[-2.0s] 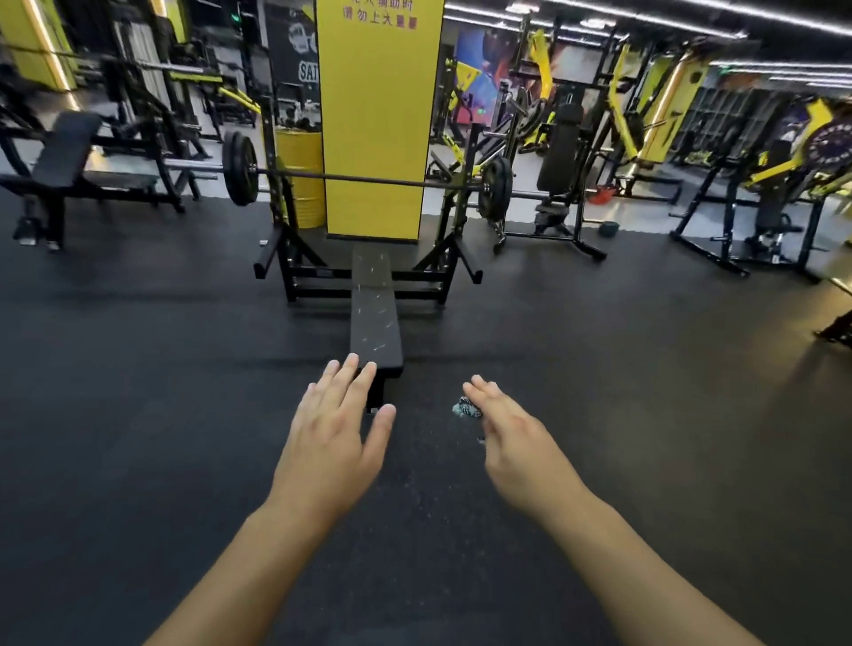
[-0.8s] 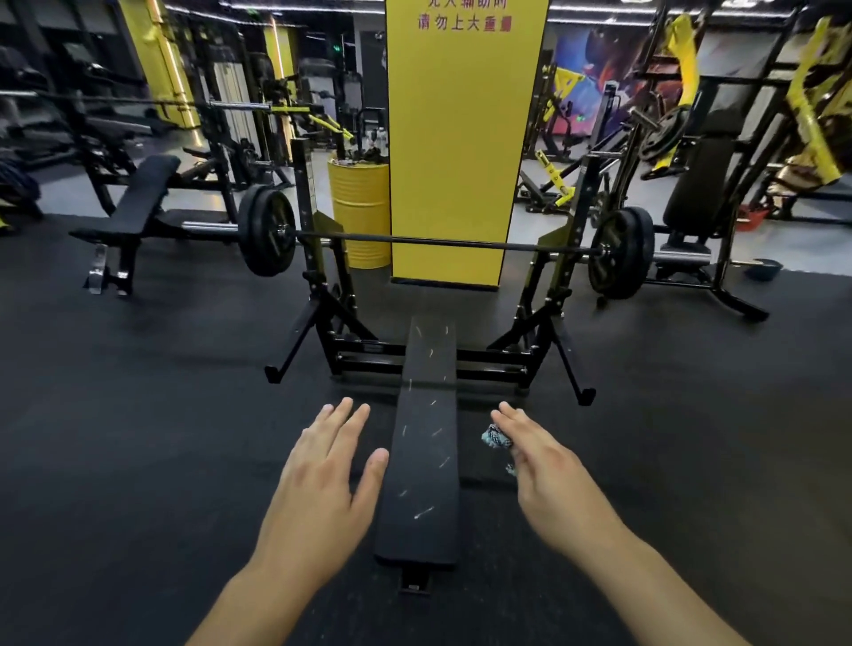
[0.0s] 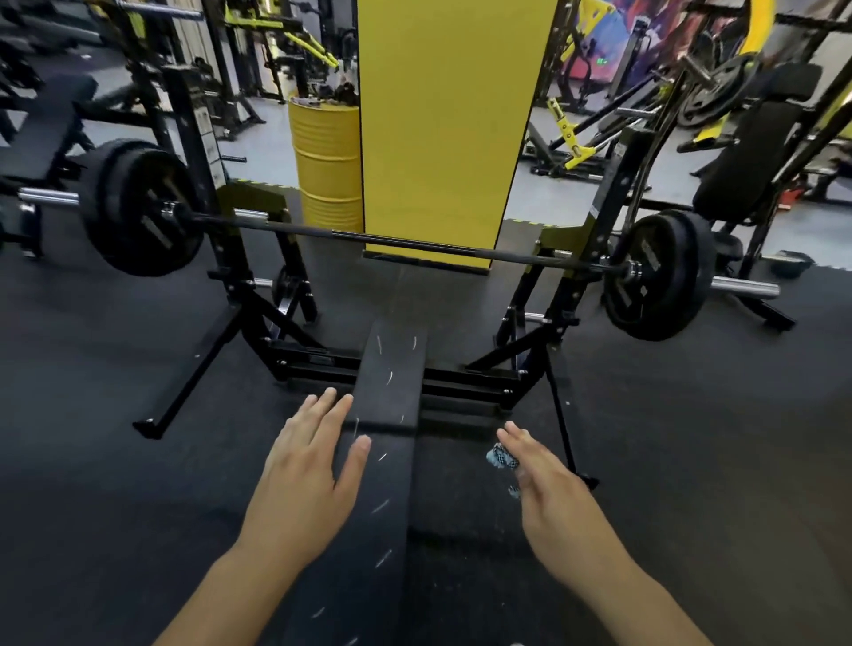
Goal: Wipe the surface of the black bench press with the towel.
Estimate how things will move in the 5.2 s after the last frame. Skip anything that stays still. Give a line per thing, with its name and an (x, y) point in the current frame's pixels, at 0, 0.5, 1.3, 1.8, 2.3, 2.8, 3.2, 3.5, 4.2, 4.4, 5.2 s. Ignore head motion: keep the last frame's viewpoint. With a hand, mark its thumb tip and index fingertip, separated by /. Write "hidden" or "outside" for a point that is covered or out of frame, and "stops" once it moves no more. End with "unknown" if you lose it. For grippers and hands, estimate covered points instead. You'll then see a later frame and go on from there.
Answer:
small blue-gray patterned towel: (502, 458) (507, 365) (438, 303) (415, 315) (400, 352) (388, 344) (383, 354) (376, 339) (379, 338) (375, 341) (376, 331)
left hand: (360, 439)/(342, 392) (440, 365)/(409, 341) (391, 323)/(371, 318) (390, 346)/(373, 342) (384, 378)/(368, 370) (379, 369)/(373, 358) (380, 371)/(375, 360) (378, 369)/(372, 357) (379, 369)/(373, 356) (378, 369)/(372, 357) (375, 352)/(368, 342)
right hand: (520, 472)/(497, 429) (522, 369)/(498, 349) (449, 301)/(431, 295) (424, 312)/(411, 310) (407, 352)/(397, 347) (394, 344)/(386, 339) (391, 355)/(382, 348) (387, 340)/(373, 331) (389, 339)/(376, 330) (385, 342)/(373, 333) (384, 333)/(374, 323)

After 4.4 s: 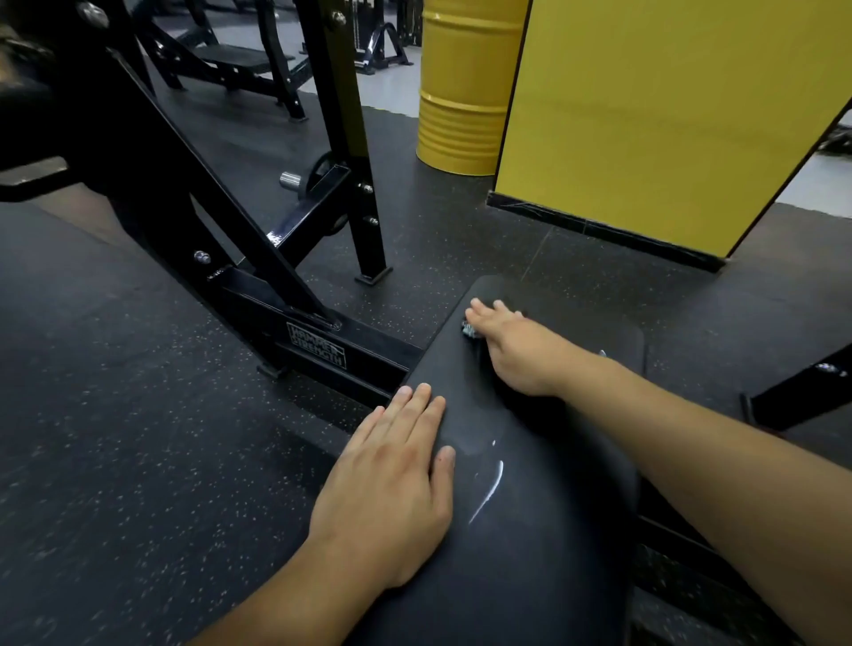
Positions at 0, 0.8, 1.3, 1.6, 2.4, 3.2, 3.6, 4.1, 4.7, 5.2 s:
small blue-gray patterned towel: (471, 329) (481, 302) (465, 294) (485, 303) (561, 311) (589, 334) (557, 383) (560, 376) (574, 323) (566, 353)
left hand: (452, 442)/(443, 381) (459, 365)/(446, 326) (459, 359)/(443, 314) (467, 362)/(462, 316) (472, 364)/(471, 318) (471, 367)/(467, 323) stops
right hand: (502, 340)/(471, 306) (503, 313)/(482, 279) (473, 291)/(470, 272) (491, 303)/(488, 282) (572, 311)/(567, 289) (603, 338)/(602, 311) (573, 388)/(562, 345) (568, 383)/(556, 340) (582, 327)/(579, 298) (578, 356)/(565, 319)

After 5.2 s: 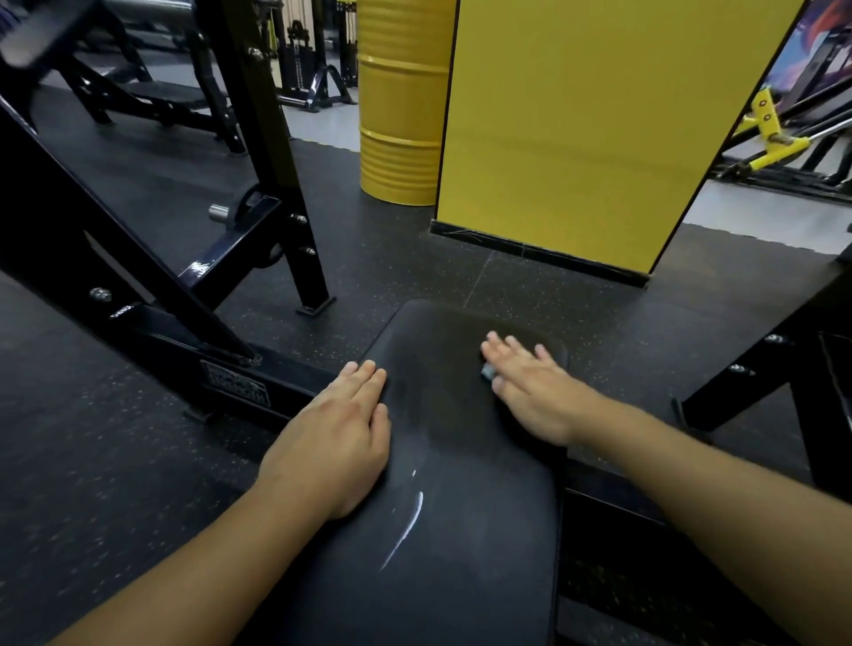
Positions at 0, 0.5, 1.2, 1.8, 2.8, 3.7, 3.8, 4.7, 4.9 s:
small blue-gray patterned towel: (489, 372) (411, 439) (402, 360) (383, 332) (348, 393) (367, 566) outside outside (465, 441)
left hand: (381, 395)/(379, 350) (379, 400)/(378, 357) (329, 441)/(317, 380) (326, 440)/(314, 379) (302, 438)/(297, 384) (306, 485)/(314, 421) (307, 495)/(317, 428) (313, 507)/(322, 437) (312, 509)/(325, 439)
right hand: (499, 374)/(487, 338) (419, 446)/(402, 392) (406, 366)/(401, 328) (388, 334)/(386, 304) (356, 397)/(345, 351) (372, 590)/(352, 491) outside/(340, 558) outside/(359, 573) (472, 448)/(463, 395)

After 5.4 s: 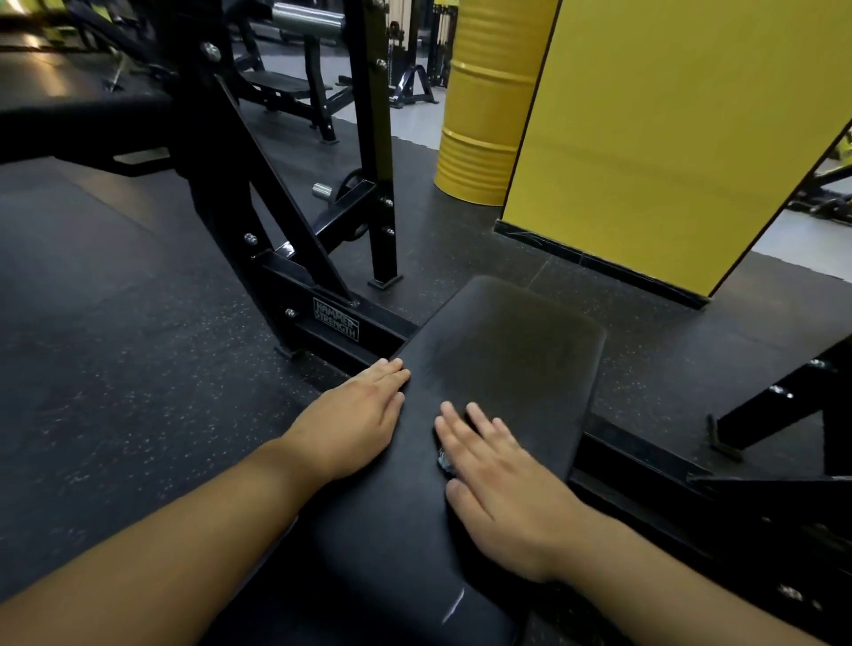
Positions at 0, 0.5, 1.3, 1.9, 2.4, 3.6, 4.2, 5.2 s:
small blue-gray patterned towel: (446, 461) (445, 348) (416, 334) (400, 395) (368, 414) (386, 382) (325, 518) (376, 391)
left hand: (404, 389)/(412, 355) (349, 436)/(358, 385) (339, 418)/(347, 374) (338, 418)/(348, 378) (334, 421)/(344, 383) (283, 482)/(299, 423) (269, 485)/(288, 428) (261, 467)/(271, 416)
right hand: (449, 476)/(438, 411) (449, 354)/(450, 322) (419, 337)/(419, 307) (407, 400)/(394, 355) (374, 429)/(361, 373) (387, 392)/(389, 349) (338, 532)/(313, 457) (373, 404)/(379, 357)

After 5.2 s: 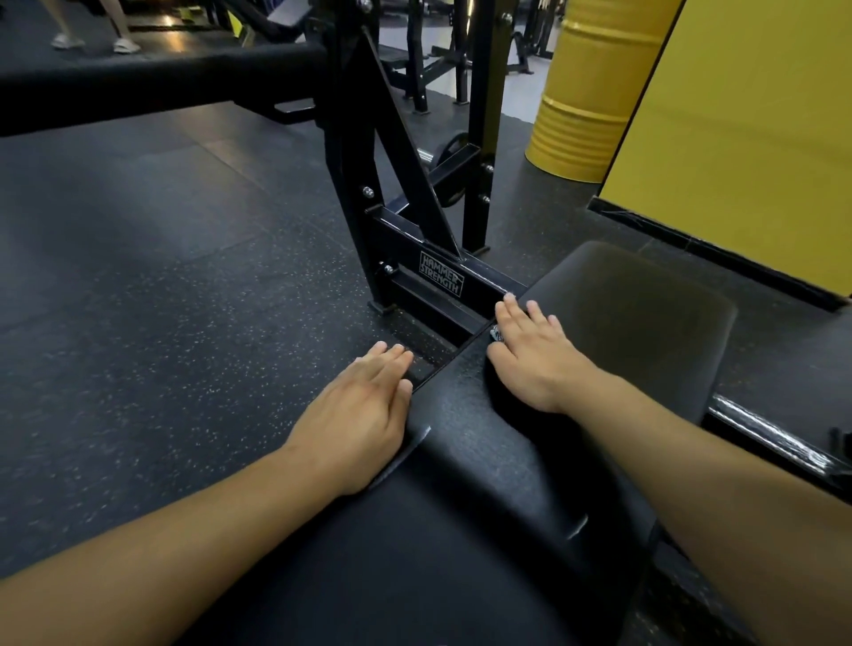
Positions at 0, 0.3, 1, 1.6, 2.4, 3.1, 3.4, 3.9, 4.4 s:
small blue-gray patterned towel: (497, 333) (455, 478) (425, 437) (502, 396) (539, 479) (556, 436) (419, 550) (370, 440) (427, 391)
left hand: (406, 376)/(409, 337) (409, 382)/(412, 344) (376, 401)/(379, 360) (375, 426)/(387, 382) (383, 429)/(390, 382) (374, 467)/(365, 410) (298, 476)/(286, 418) (286, 481)/(267, 423) (275, 478)/(248, 424)
right hand: (496, 343)/(500, 303) (462, 498)/(442, 414) (430, 458)/(416, 383) (499, 412)/(505, 354) (528, 498)/(538, 419) (547, 451)/(555, 390) (419, 576)/(409, 476) (364, 456)/(365, 389) (428, 401)/(430, 350)

